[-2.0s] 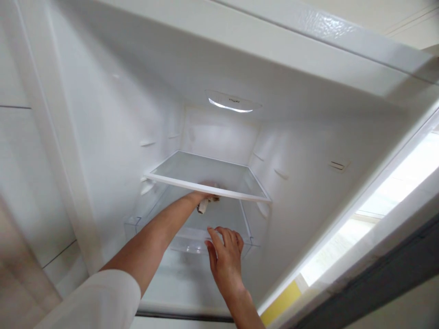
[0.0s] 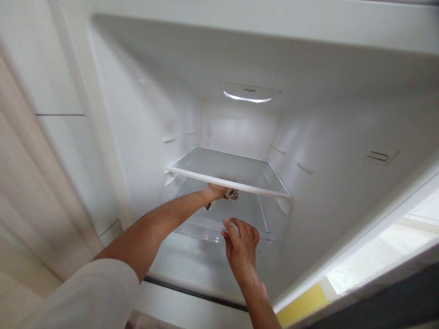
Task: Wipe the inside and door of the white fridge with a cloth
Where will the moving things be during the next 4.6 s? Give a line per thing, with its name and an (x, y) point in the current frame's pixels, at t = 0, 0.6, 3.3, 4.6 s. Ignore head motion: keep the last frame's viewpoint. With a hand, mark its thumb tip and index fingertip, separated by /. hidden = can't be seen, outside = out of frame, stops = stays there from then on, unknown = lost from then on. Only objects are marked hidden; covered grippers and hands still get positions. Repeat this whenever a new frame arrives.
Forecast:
beige and brown patterned cloth: hidden (184, 178) hidden (265, 203)

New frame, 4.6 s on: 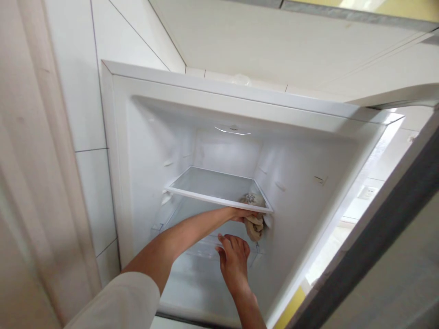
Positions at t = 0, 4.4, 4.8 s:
beige and brown patterned cloth: (252, 218) (173, 229) (152, 263)
clear plastic fridge drawer: (207, 243) (204, 250) (191, 248)
left hand: (258, 212)/(259, 210) (166, 222)/(170, 217) (151, 260)/(154, 245)
right hand: (224, 244)/(217, 237) (228, 251)/(220, 235) (222, 259)/(220, 233)

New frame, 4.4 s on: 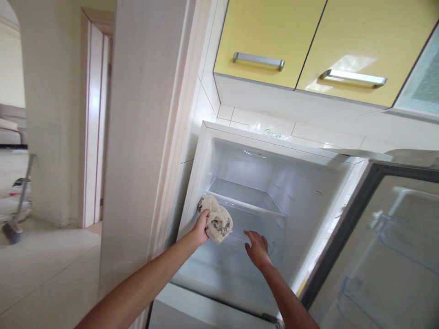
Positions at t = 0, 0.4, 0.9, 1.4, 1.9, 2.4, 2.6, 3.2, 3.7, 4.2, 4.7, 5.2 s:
beige and brown patterned cloth: (216, 219) (213, 234) (202, 226) (222, 238) (227, 252) (203, 251) (208, 240) (264, 226) (247, 193) (218, 168) (219, 164) (223, 163)
left hand: (212, 214)/(213, 211) (214, 231)/(212, 225) (215, 234)/(211, 224) (231, 285)/(231, 259) (230, 311)/(232, 273) (195, 252)/(200, 244) (214, 264)/(215, 268) (201, 234)/(195, 220) (198, 194)/(189, 177) (199, 193)/(191, 187) (199, 195)/(192, 191) (199, 196)/(192, 192)
right hand: (250, 244)/(243, 232) (247, 249)/(244, 230) (215, 258)/(217, 235) (220, 240)/(231, 220) (228, 246)/(238, 234) (218, 258)/(215, 228) (213, 242)/(217, 228) (275, 214)/(274, 211) (256, 184)/(257, 181) (219, 165)/(224, 159) (223, 164)/(223, 155) (227, 161)/(225, 156)

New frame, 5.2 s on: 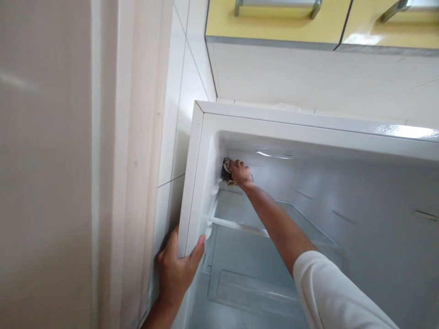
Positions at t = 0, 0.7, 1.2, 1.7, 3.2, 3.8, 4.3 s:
beige and brown patterned cloth: (229, 171) (287, 179) (268, 184) (227, 183) (245, 191) (284, 199) (275, 204)
right hand: (234, 168)/(231, 161) (294, 176)/(296, 172) (270, 184)/(277, 180) (231, 186)/(231, 179) (241, 190)/(236, 188) (282, 205)/(283, 196) (270, 209)/(272, 203)

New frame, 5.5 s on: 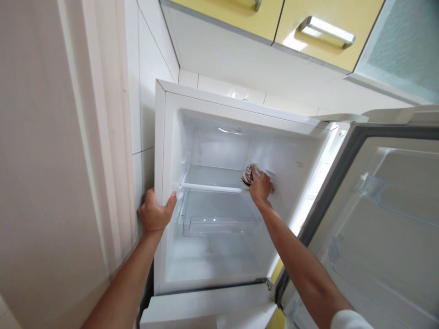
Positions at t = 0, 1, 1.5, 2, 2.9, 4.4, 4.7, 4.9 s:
beige and brown patterned cloth: (251, 175) (242, 162) (223, 153) (200, 143) (184, 132) hidden (252, 147) (253, 148)
right hand: (258, 180)/(253, 170) (243, 162)/(244, 158) unknown

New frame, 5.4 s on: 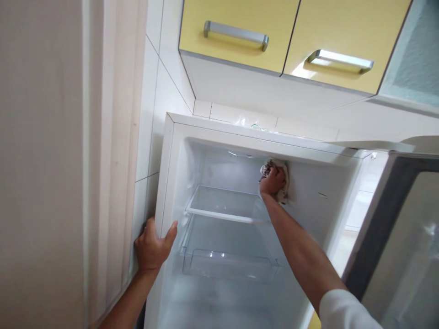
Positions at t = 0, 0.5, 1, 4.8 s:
beige and brown patterned cloth: (276, 177) (262, 182) (260, 188) hidden
right hand: (270, 174)/(270, 169) (258, 178)/(255, 174) (251, 188)/(254, 185) unknown

